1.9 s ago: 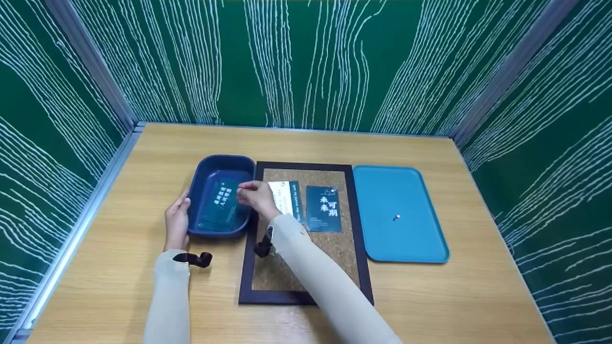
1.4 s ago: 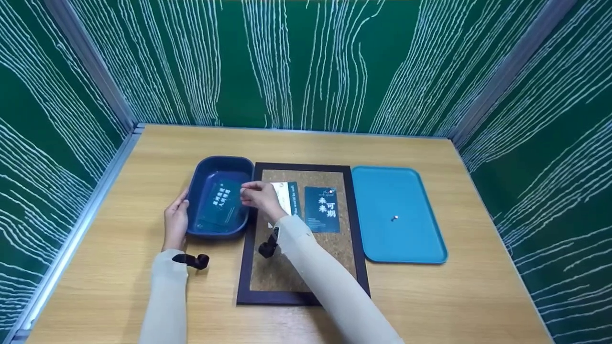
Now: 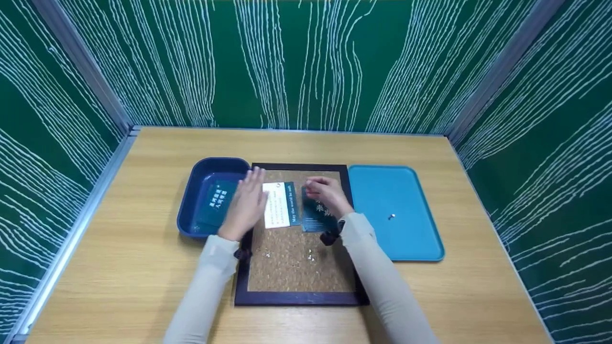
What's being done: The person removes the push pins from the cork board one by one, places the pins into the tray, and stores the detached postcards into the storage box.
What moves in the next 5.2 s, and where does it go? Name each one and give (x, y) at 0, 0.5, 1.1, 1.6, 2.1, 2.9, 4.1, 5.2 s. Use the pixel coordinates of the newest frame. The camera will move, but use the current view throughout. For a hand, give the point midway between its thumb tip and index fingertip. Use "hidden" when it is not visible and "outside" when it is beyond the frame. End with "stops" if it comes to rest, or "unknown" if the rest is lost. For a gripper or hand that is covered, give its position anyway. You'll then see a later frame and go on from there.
left hand: (278, 177) (313, 187) (333, 198) (337, 203) (338, 207) (337, 209) unknown
right hand: (320, 180) (341, 181) (346, 183) (345, 185) (345, 186) (342, 188) stops

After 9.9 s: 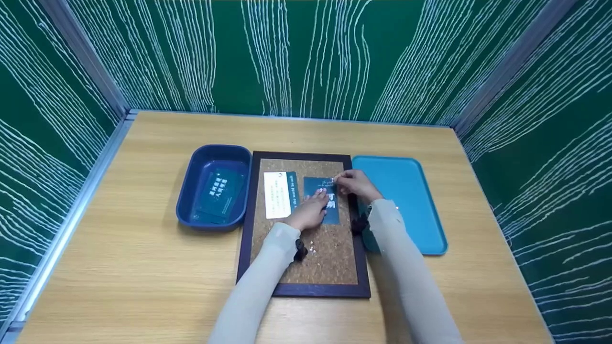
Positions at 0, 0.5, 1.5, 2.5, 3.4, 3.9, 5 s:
small metallic push pin: (334, 180) (338, 179) (362, 178) (381, 182) (393, 187) (394, 187) (398, 190)
right hand: (347, 178) (354, 177) (375, 177) (395, 180) (408, 186) stops

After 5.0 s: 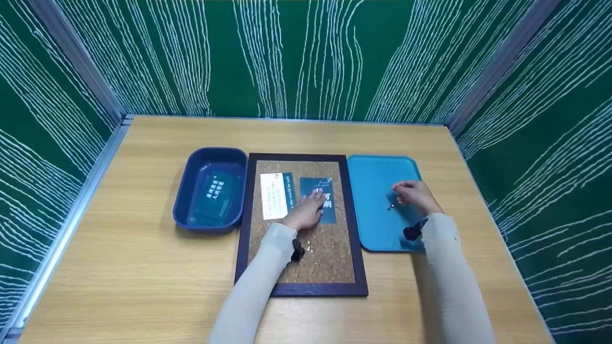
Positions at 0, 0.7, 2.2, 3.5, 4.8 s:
small metallic push pin: (393, 188) (389, 203) stops
right hand: (406, 185) (409, 182) (383, 173) (354, 180) (349, 181)

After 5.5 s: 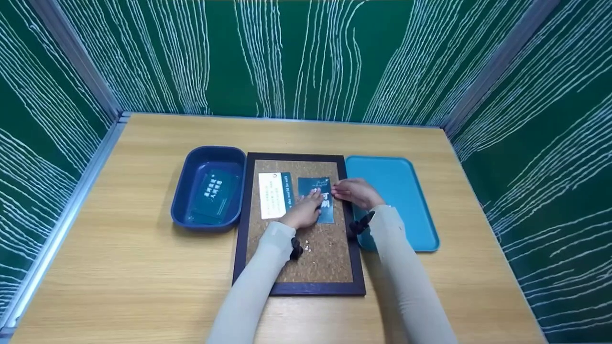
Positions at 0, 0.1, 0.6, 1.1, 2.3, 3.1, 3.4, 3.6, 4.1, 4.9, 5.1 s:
left hand: (335, 200) (335, 200) (335, 199) (335, 200) (336, 200) (318, 174) (302, 165) unknown

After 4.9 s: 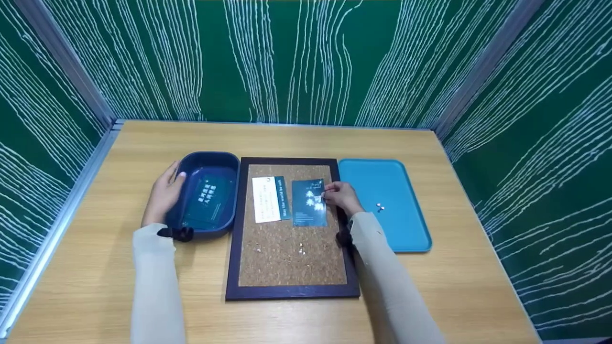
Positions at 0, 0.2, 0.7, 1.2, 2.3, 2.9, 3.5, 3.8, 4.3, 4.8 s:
teal postcard with four large white characters: (309, 203) (309, 203) (309, 203) (309, 202) (310, 202) (310, 201) (306, 195) (302, 191) (290, 183) (275, 178)
left hand: (193, 163) (184, 167) (182, 179) (183, 185) stops
right hand: (335, 190) (335, 191) (335, 191) (335, 191) (336, 190) (337, 188) (336, 184) (331, 180) (321, 173) (307, 167)

